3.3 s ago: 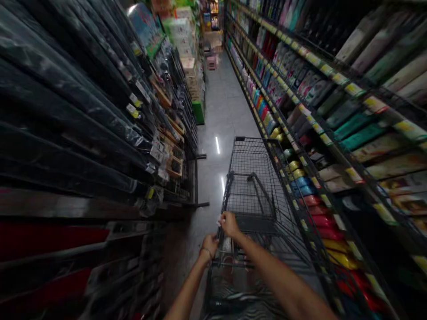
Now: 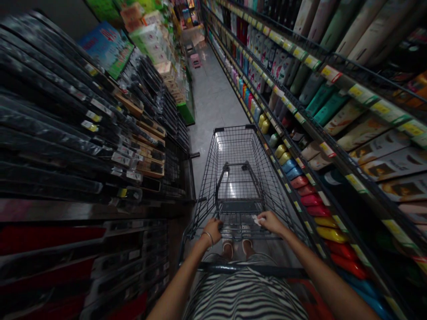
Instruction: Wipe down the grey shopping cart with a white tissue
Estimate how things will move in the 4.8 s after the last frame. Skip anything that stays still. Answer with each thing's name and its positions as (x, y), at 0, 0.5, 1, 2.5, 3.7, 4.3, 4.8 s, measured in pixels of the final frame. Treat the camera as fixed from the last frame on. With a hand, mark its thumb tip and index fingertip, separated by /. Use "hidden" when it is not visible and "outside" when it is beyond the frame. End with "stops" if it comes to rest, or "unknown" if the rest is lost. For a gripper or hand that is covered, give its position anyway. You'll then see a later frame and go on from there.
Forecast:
grey shopping cart: (239, 197) (241, 198) (240, 199) hidden (229, 212) stops
white tissue: (258, 220) (252, 218) (240, 223) (227, 228) (220, 232) (198, 241) (218, 239)
right hand: (253, 219)/(254, 216) (249, 217)/(250, 216) (246, 226)/(240, 226) (231, 231)/(224, 228) (222, 240)/(216, 234) (203, 245)/(196, 244) (225, 242)/(218, 239)

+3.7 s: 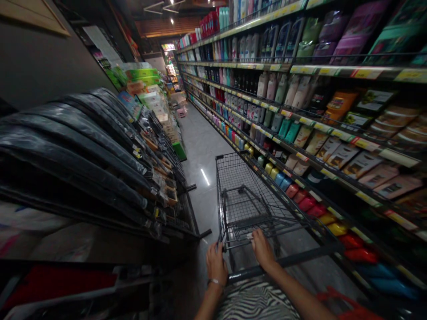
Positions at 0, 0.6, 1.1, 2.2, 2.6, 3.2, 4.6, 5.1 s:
grey shopping cart: (252, 215) (252, 216) (254, 216) (266, 208) (268, 206) (269, 210) (270, 217) (268, 219)
white tissue: (250, 236) (233, 250) (251, 243) (261, 241) (253, 241) (246, 237) (241, 226) (242, 217)
left hand: (219, 266)/(223, 244) (217, 260)/(217, 240) (221, 264)/(220, 241) (263, 264)/(250, 249) (267, 266)/(258, 249) (252, 258)/(255, 247) (230, 216)/(237, 209) (227, 216)/(235, 210)
right hand: (255, 242)/(247, 239) (239, 253)/(232, 254) (258, 243)/(251, 244) (263, 242)/(255, 241) (249, 237)/(251, 239) (241, 229)/(243, 228) (242, 228)/(238, 223) (236, 222)/(231, 218)

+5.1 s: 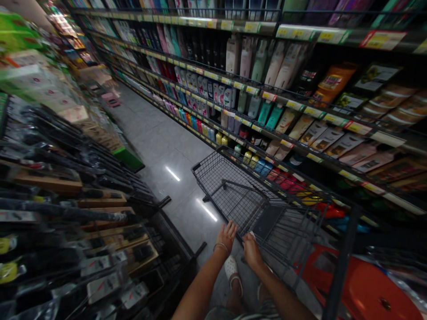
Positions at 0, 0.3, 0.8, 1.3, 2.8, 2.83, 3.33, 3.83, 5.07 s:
white tissue: (252, 236) (258, 237) (274, 245) (262, 239) (241, 227) (241, 227) (213, 198) (204, 190) (219, 158)
left hand: (233, 240)/(239, 228) (238, 245)/(244, 230) (251, 259)/(255, 233) (249, 261)/(253, 232) (212, 218)/(218, 202) (212, 217)/(218, 201) (207, 207)/(209, 195) (201, 194)/(199, 194) (208, 191)/(202, 186)
right hand: (247, 245)/(239, 241) (253, 246)/(246, 244) (271, 246)/(265, 242) (265, 242)/(260, 239) unknown

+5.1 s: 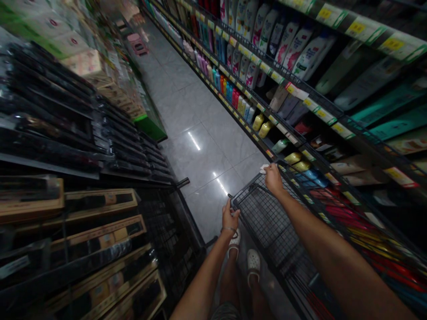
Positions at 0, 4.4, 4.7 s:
grey shopping cart: (294, 244) hidden (303, 233)
white tissue: (264, 168) outside outside
right hand: (262, 171)/(258, 169) outside outside

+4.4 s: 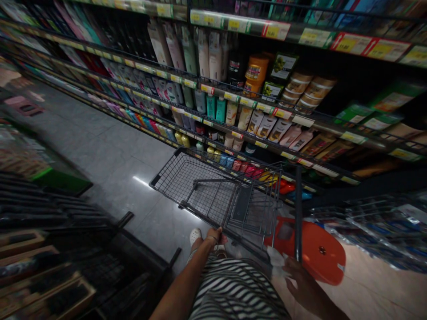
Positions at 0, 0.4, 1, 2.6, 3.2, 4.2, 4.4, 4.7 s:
grey shopping cart: hidden (230, 199) (229, 197) (223, 203) (229, 196) (237, 197) (238, 197) (236, 200)
white tissue: (276, 260) (263, 258) (246, 257) (231, 253) (261, 246) (278, 222) (282, 200) (271, 218)
right hand: (285, 273)/(279, 270) (276, 275)/(266, 271) (260, 274)/(249, 275) (235, 257)/(234, 259) (271, 251)/(266, 254) (284, 221)/(281, 223) (287, 204)/(285, 200) (278, 221)/(271, 217)

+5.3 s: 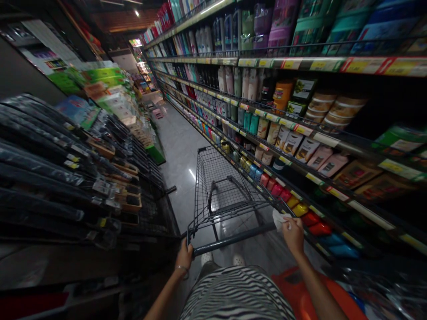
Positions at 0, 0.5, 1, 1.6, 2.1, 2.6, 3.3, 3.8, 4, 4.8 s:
grey shopping cart: (230, 200) (227, 201) (224, 204) (215, 208) (211, 203) (212, 202) (214, 199) (216, 200) (216, 201) (210, 204)
white tissue: (280, 220) (254, 230) (270, 234) (263, 230) (221, 215) (247, 207) (211, 220) (232, 213) (240, 210) (229, 220)
left hand: (190, 243)/(189, 238) (184, 243)/(184, 239) (176, 253)/(177, 248) (171, 260)/(173, 254) (173, 258)/(174, 252) (174, 258)/(175, 252) (206, 235)/(204, 226) (206, 235)/(203, 228) (205, 236)/(202, 229) (193, 245)/(200, 229)
right hand: (286, 223)/(281, 219) (262, 234)/(255, 229) (275, 240)/(269, 234) (267, 231)/(264, 228) (220, 225)/(218, 219) (243, 209)/(246, 207) (215, 222)/(214, 228) (229, 210)/(231, 209) (240, 207)/(239, 208) (231, 224)/(226, 221)

